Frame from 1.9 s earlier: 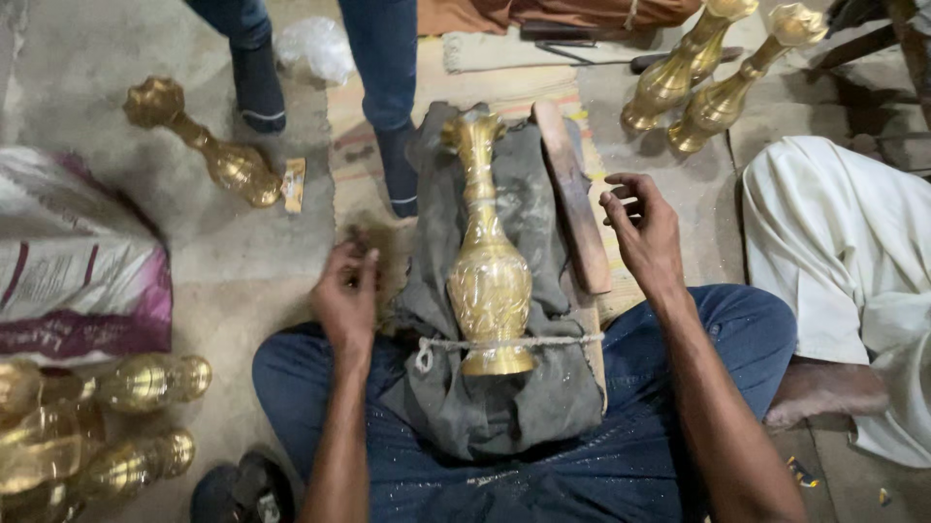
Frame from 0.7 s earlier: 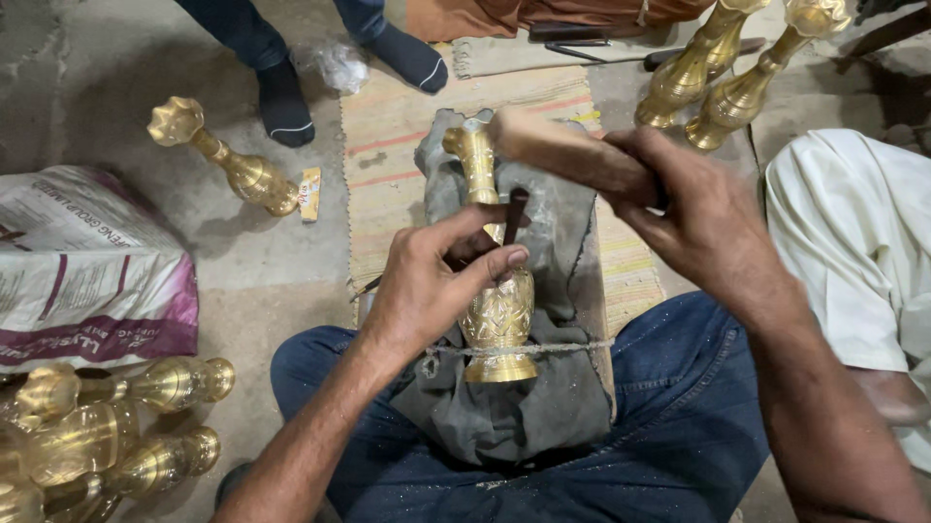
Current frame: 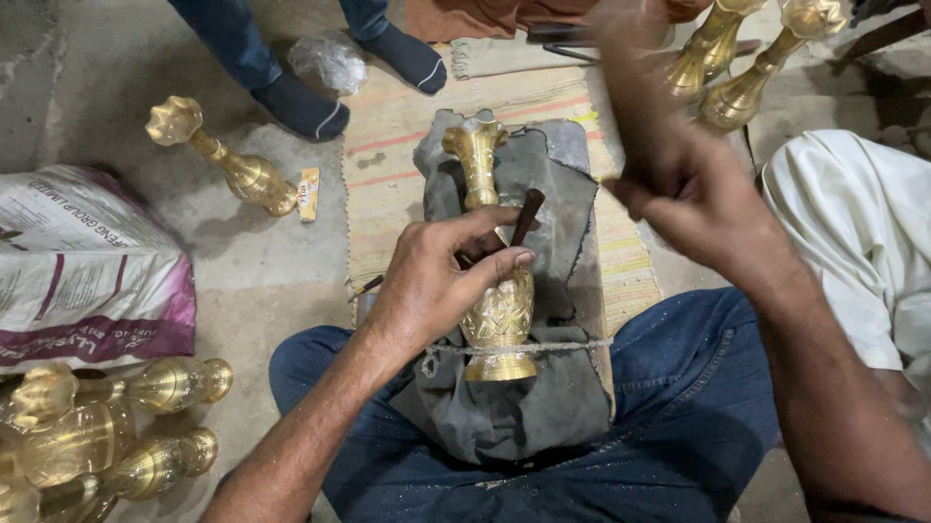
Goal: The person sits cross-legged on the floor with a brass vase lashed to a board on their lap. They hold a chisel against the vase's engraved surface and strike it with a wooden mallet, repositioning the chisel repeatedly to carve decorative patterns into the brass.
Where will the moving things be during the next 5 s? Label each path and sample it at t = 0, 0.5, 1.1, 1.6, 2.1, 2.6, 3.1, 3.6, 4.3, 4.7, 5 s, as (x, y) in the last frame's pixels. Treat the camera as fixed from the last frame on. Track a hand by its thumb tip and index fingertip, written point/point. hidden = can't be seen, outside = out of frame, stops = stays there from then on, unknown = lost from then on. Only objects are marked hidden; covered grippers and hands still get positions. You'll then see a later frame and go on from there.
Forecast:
wooden mallet: (644, 102) (618, 175) (650, 140) (646, 151) (624, 208) (629, 214) (650, 187) (701, 138) (715, 146) (657, 191) (680, 177)
metal chisel: (524, 225) (525, 225) (525, 228) (526, 240) (528, 251) (528, 255) (527, 251) (522, 254) (519, 258) (518, 269) (516, 273)
left hand: (526, 259)/(519, 220) (527, 259)/(523, 220) (526, 261)/(522, 223) (522, 272)/(523, 227) (522, 280)/(532, 239) (527, 285)/(533, 241) (521, 285)/(530, 234) (514, 285)/(523, 234) (509, 288)/(520, 243) (508, 299)/(517, 253) (508, 304)/(517, 253)
right hand: (621, 200)/(641, 181) (625, 212)/(642, 190) (621, 194)/(633, 153) (624, 218)/(644, 201) (649, 236)/(660, 203) (661, 227)/(671, 201) (645, 219)/(671, 196) (642, 208)/(675, 190) (642, 213)/(666, 204) (662, 225)/(680, 187) (642, 244)/(662, 220)

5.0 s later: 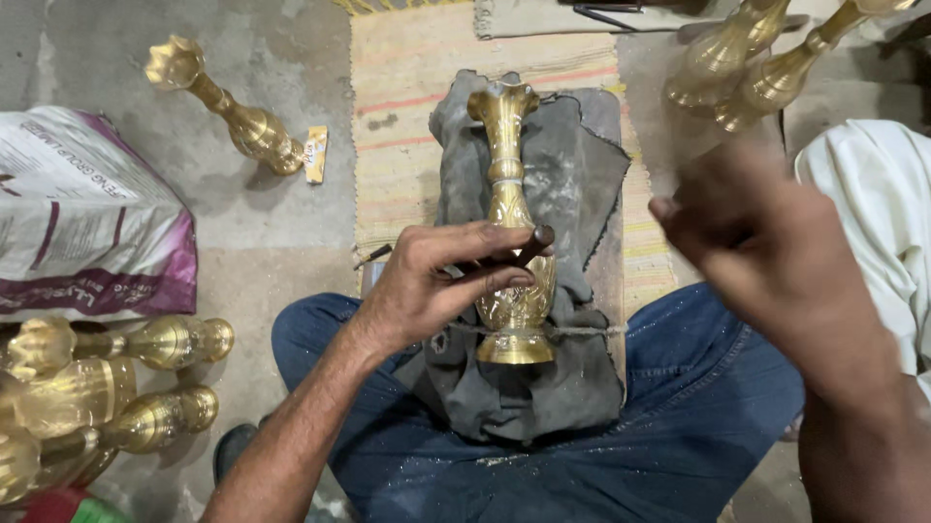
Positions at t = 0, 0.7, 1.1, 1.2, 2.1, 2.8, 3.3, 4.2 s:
wooden mallet: (713, 160) (638, 228) (636, 226) (641, 223) (552, 200) (585, 150) (568, 103) (599, 131)
metal chisel: (529, 250) (510, 268) (505, 272) (502, 271) (413, 181) (474, 206) (485, 214) (496, 217)
engraved brass vase: (515, 286) (515, 286) (515, 286) (515, 286) (509, 251) (537, 262) stops
left hand: (518, 282)/(532, 229) (511, 289)/(528, 258) (500, 286)/(514, 249) (501, 287)/(514, 251) (420, 182)/(411, 154) (493, 219)/(473, 186) (500, 241)/(482, 205) (506, 240)/(492, 205)
right hand: (663, 228)/(688, 205) (674, 231)/(695, 202) (678, 237)/(681, 204) (683, 230)/(690, 194) (543, 276)/(571, 199) (578, 215)/(599, 152) (593, 130)/(614, 74) (649, 122)/(649, 74)

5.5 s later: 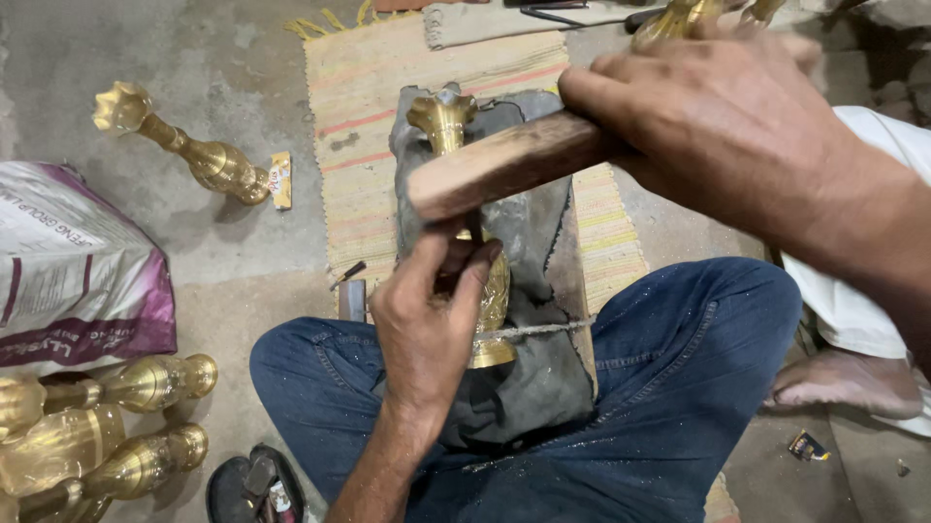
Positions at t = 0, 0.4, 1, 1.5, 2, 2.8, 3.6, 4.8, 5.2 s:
wooden mallet: (556, 148) (527, 105) (554, 121) (557, 112) (588, 185) (616, 147) (610, 218) (656, 209) (527, 209)
metal chisel: (474, 232) (471, 229) (471, 237) (473, 240) (478, 259) (486, 251) hidden (451, 271) (345, 281)
engraved brass vase: (492, 273) (492, 273) (492, 273) (492, 273) (492, 273) (492, 273) (492, 273) (492, 273) (467, 256)
left hand: (487, 253)/(471, 233) (486, 255)/(463, 223) (485, 265)/(462, 229) (490, 261)/(466, 235) (489, 273)/(466, 237) (498, 274)/(474, 240) (505, 284)/(481, 252) (479, 285)/(466, 267) (363, 280)/(349, 265)
right hand: (607, 128)/(605, 88) (588, 152)/(603, 112) (592, 158)/(618, 99) (614, 181)/(617, 96) (643, 175)/(638, 127) (632, 190)/(655, 125) (656, 204)/(658, 172) (677, 194)/(692, 166) (509, 273)/(516, 213)

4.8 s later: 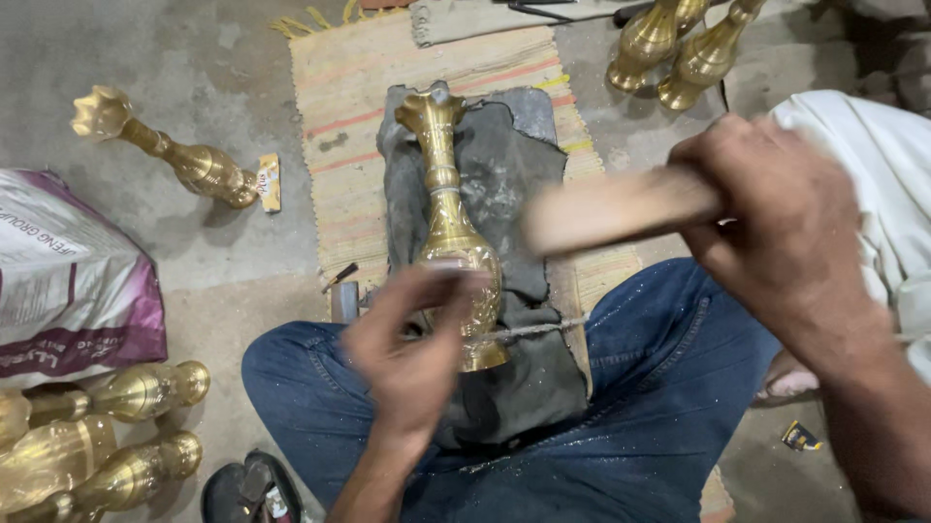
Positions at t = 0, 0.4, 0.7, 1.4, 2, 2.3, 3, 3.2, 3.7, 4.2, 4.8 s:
wooden mallet: (647, 203) (519, 206) (480, 219) (525, 112) (556, 43) (502, 112) (512, 126) (513, 130) (516, 85) (527, 76) (516, 102)
metal chisel: (444, 270) (337, 283) (373, 261) (456, 209) stops
engraved brass vase: (457, 250) (459, 255) (459, 264) (467, 266) stops
left hand: (473, 284)/(459, 266) (355, 281)/(340, 267) (399, 270)/(387, 251) (471, 225)/(464, 201) (470, 225)/(461, 203) (472, 222)/(464, 199) (473, 223)/(465, 195) stops
right hand: (668, 189)/(682, 160) (503, 271)/(508, 210) (467, 292)/(495, 201) (556, 165)/(551, 115) (522, 95)/(534, 94) (560, 146)/(555, 119) (568, 141)/(559, 110) (567, 144)/(560, 119) (549, 137)/(566, 111) (555, 148)/(552, 116) (564, 130)/(563, 95)

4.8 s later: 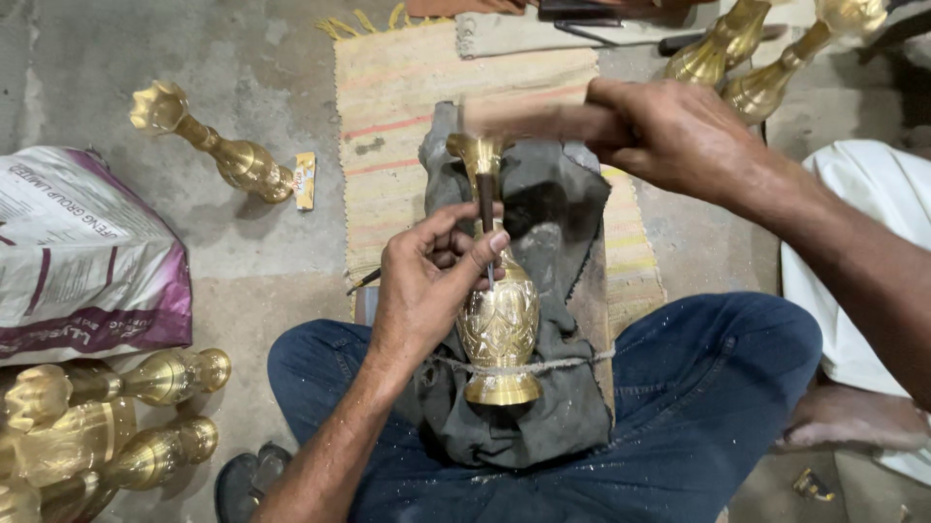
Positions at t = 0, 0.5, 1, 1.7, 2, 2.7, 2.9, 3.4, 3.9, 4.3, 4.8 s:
wooden mallet: (553, 121) (554, 156) (591, 70) (536, 154) (506, 231) (485, 124) (473, 95) (444, 125) (420, 80) (446, 98) (452, 59)
metal chisel: (487, 222) (494, 224) (490, 217) (397, 211) (412, 253) (452, 246) (452, 247) (448, 245) (448, 242) (450, 235) (457, 233)
left hand: (501, 242)/(499, 208) (502, 247)/(491, 218) (503, 237)/(503, 205) (422, 221)/(415, 200) (434, 256)/(421, 244) (480, 249)/(455, 248) (482, 252)/(459, 255) (478, 252)/(453, 249) (480, 254)/(455, 251) (482, 248)/(459, 248) (487, 248)/(463, 244)
right hand: (598, 153)/(600, 119) (603, 183)/(592, 144) (586, 147)/(604, 124) (544, 219)/(576, 186) (513, 304)/(517, 201) (543, 135)/(535, 98) (539, 92)/(543, 50) (513, 103)/(513, 80) (516, 108)/(509, 66) (528, 107)/(508, 65) (550, 131)/(559, 91)

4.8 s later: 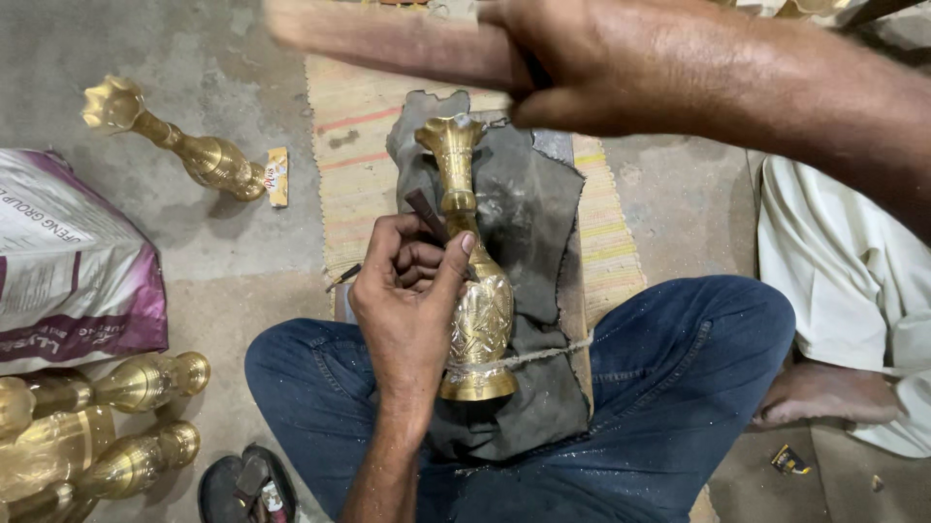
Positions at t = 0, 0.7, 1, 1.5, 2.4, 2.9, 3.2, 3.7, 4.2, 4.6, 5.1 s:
wooden mallet: (422, 46) (461, 100) (476, 133) (501, 130) (510, 123) (570, 64) (588, 77) (597, 216) (620, 218) (633, 232) (662, 241)
metal chisel: (435, 227) (438, 225) (451, 228) (457, 224) (471, 223) (480, 224) (483, 236) (513, 215) (524, 228) (541, 245) (542, 246)
left hand: (466, 240)/(442, 237) (468, 244)/(440, 237) (475, 248)/(448, 234) (482, 252)/(455, 229) (489, 254)/(464, 230) (497, 254)/(472, 224) (496, 260)/(478, 227) (510, 248)/(515, 214) (522, 259)/(529, 228) (531, 277)/(548, 241) (529, 277)/(542, 243)
right hand: (526, 119)/(533, 77) (548, 116)/(548, 102) (560, 117)/(553, 92) (569, 113)/(562, 86) (577, 121)/(578, 83) (568, 128)/(603, 97) (566, 151)/(583, 118) (577, 254)/(597, 234) (595, 251)/(615, 231) (629, 243)/(645, 228) (627, 247)/(657, 261)

